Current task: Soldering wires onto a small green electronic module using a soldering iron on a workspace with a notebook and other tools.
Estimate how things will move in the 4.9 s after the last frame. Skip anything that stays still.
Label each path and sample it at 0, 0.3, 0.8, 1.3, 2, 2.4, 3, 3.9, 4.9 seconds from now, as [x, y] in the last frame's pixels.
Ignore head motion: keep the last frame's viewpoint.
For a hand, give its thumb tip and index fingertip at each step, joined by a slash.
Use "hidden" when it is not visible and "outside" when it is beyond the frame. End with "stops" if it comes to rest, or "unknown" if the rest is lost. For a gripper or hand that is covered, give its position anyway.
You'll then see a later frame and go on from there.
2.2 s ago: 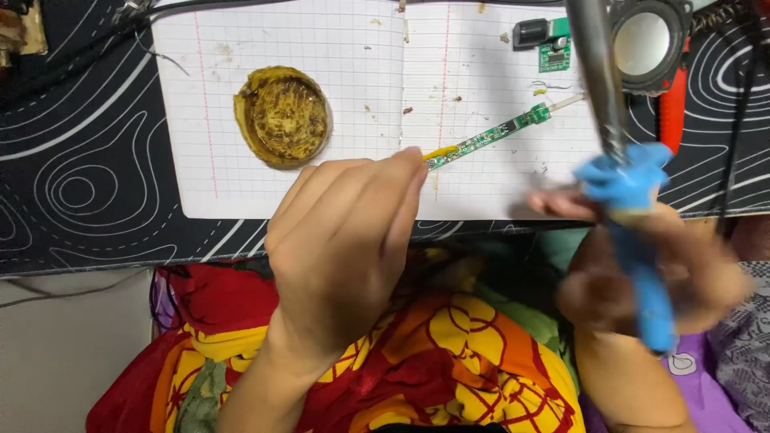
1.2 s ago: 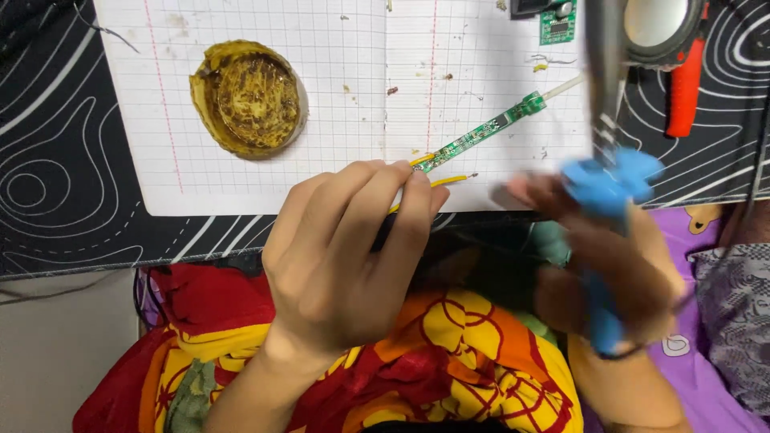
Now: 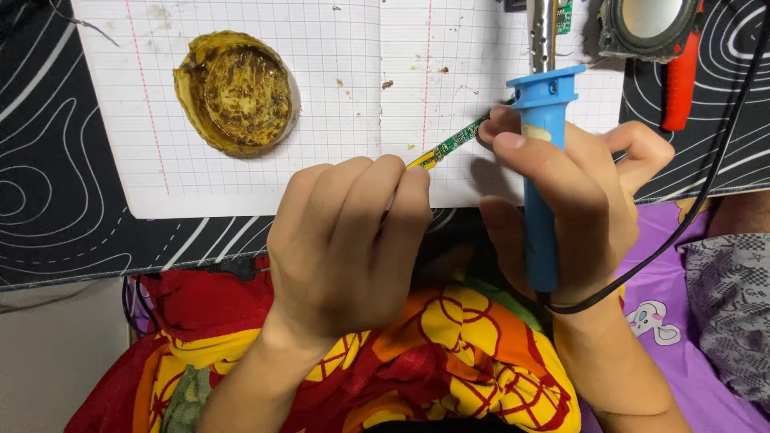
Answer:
blue-handled soldering iron: [544, 91] [566, 108] [587, 300] [517, 295] [496, 294] [493, 295] [485, 297] [493, 293] [492, 301]
narrow green circuit board with yellow wires: [470, 132] [482, 131] [484, 121] [482, 114] [486, 111] [488, 110] stops
left hand: [421, 188]/[424, 175] [419, 184]/[422, 178] [415, 176]/[422, 163] [406, 162]/[417, 154] [421, 163]/[420, 153] [425, 164]/[423, 150] [419, 159]/[422, 147] [414, 165]/[421, 150] [418, 161]/[425, 153]
right hand: [471, 186]/[501, 144] [494, 217]/[542, 151] [612, 373]/[635, 329] [507, 345]/[513, 324] [501, 325]/[488, 301] [489, 315]/[490, 318] [474, 321]/[477, 328] [487, 318]/[483, 305] [480, 337]/[494, 331]

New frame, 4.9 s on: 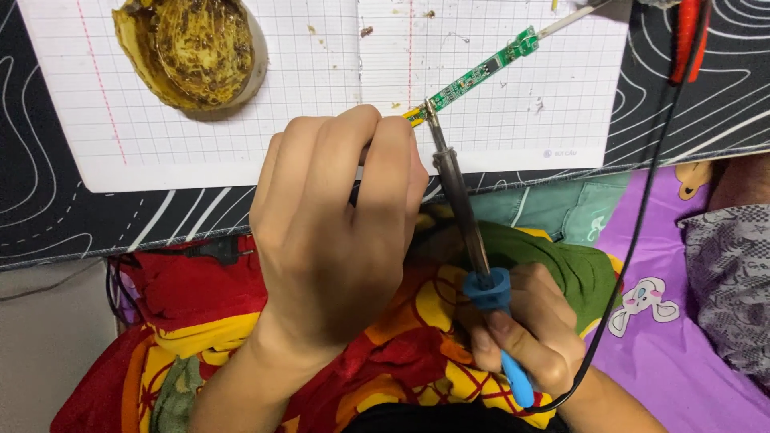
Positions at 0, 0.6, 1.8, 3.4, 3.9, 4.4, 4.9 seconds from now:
blue-handled soldering iron: [487, 289] [501, 283] [492, 292] [720, 287] outside outside outside
narrow green circuit board with yellow wires: [479, 73] [470, 77] [474, 81] [476, 89] [462, 106] [461, 99] [474, 108]
left hand: [401, 137]/[406, 122] [397, 141]/[400, 131] [400, 141]/[404, 123] [400, 144]/[406, 142] [398, 158]/[395, 145] [397, 152]/[393, 144] [405, 169]/[407, 151]
right hand: [476, 327]/[490, 320] [485, 315]/[501, 316] [481, 331]/[495, 322] [723, 302]/[636, 208] [753, 73]/[742, 63] [769, 38]/outside outside

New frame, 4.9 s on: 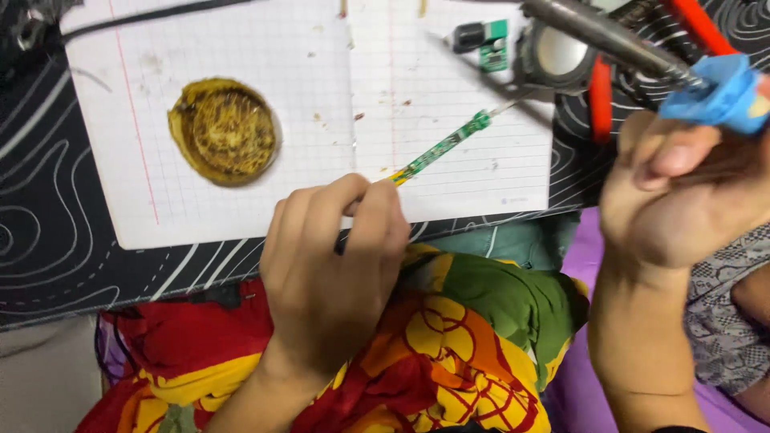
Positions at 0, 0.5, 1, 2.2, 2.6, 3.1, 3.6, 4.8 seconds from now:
blue-handled soldering iron: [716, 94] [627, 136] [624, 125] [684, 94] [673, 95] [671, 191] [621, 263] [607, 295]
narrow green circuit board with yellow wires: [443, 147] [469, 143] [559, 130] [524, 153] [498, 159] [480, 156] [479, 149] [476, 146]
left hand: [389, 197]/[390, 183] [399, 184]/[412, 169] [509, 144]/[499, 96] [448, 221]/[430, 216] [435, 234]/[432, 224] [419, 219]/[418, 207] [425, 226]/[429, 208] [416, 192]/[421, 186]
right hand: outside/[689, 169] [693, 199]/[615, 163] [669, 191]/[692, 148] [735, 154]/[739, 119] [727, 160]/[721, 118] [732, 250]/[703, 195] [685, 284]/[663, 269] [635, 333]/[624, 304]

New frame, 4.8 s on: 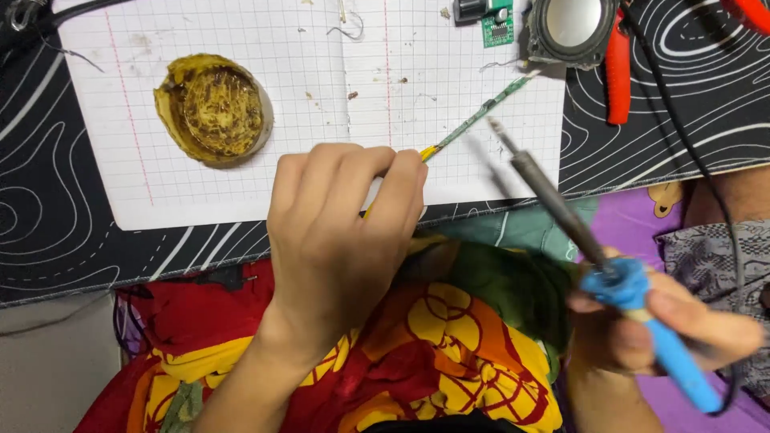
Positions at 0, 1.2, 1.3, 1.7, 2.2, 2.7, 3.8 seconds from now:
blue-handled soldering iron: [617, 284] [561, 296] [556, 296] [557, 299] [579, 320] [538, 307] [541, 314]
narrow green circuit board with yellow wires: [474, 118] [482, 114] [485, 110] [487, 111] [488, 127] stops
left hand: [411, 166]/[414, 159] [415, 161]/[415, 158] [410, 157]/[411, 155] [411, 156]/[411, 159] [423, 183]/[424, 165] [430, 189]/[421, 170] [425, 184]/[422, 168]
right hand: [646, 324]/[635, 293] [561, 344]/[594, 325] [559, 348]/[590, 327] [562, 357]/[598, 335] [584, 382]/[622, 357] [537, 360]/[566, 336] [543, 369]/[571, 350]

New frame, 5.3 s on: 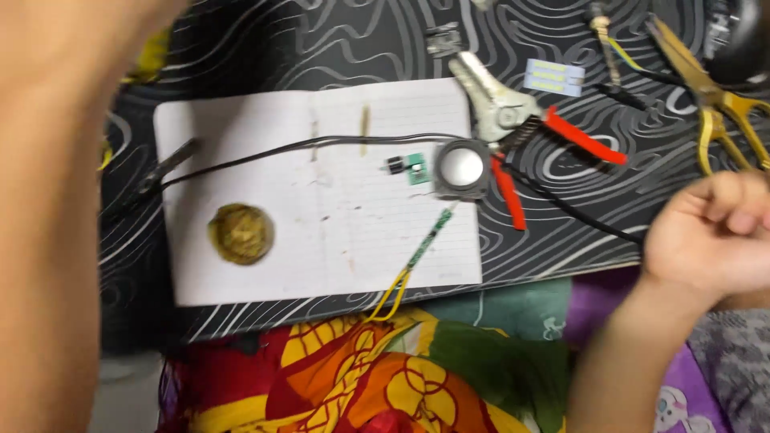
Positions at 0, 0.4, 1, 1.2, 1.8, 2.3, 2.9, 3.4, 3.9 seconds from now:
blue-handled soldering iron: hidden hidden hidden [604, 262] [333, 181] [286, 155] [288, 169] [290, 170] [310, 142]
bundle of silver solder wire: [171, 165] [171, 165] [109, 194] [74, 210] [150, 248] [70, 269] [199, 261] [207, 259] [168, 333]

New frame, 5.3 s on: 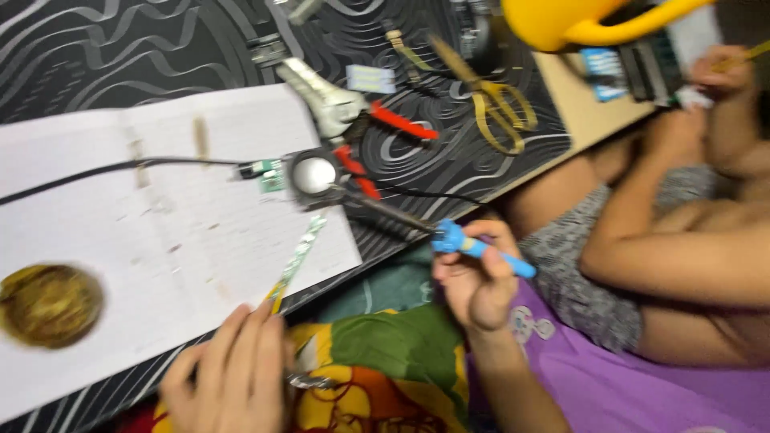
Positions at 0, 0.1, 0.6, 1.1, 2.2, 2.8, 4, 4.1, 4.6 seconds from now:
blue-handled soldering iron: [450, 238] [441, 237] [339, 225] [269, 212] [404, 291] [372, 346] [368, 347] [367, 347] [377, 345]
narrow green circuit board with yellow wires: [300, 254] [295, 250] [291, 258] [223, 275] [239, 255] [242, 250] stops
bundle of silver solder wire: [306, 381] [297, 380] [277, 375] [250, 369] hidden [260, 348] stops
left hand: [280, 326]/[277, 316] [273, 328]/[272, 317] [274, 322]/[269, 316] [213, 315]/[204, 305] [238, 302]/[229, 298] [226, 300]/[230, 300] stops
right hand: [487, 250]/[470, 232] [480, 251]/[464, 230] [333, 282]/[325, 265] [266, 276]/[259, 256] [434, 344]/[433, 291] [403, 393]/[396, 355] [389, 388]/[382, 357] [389, 390]/[384, 358] [399, 387]/[396, 355]

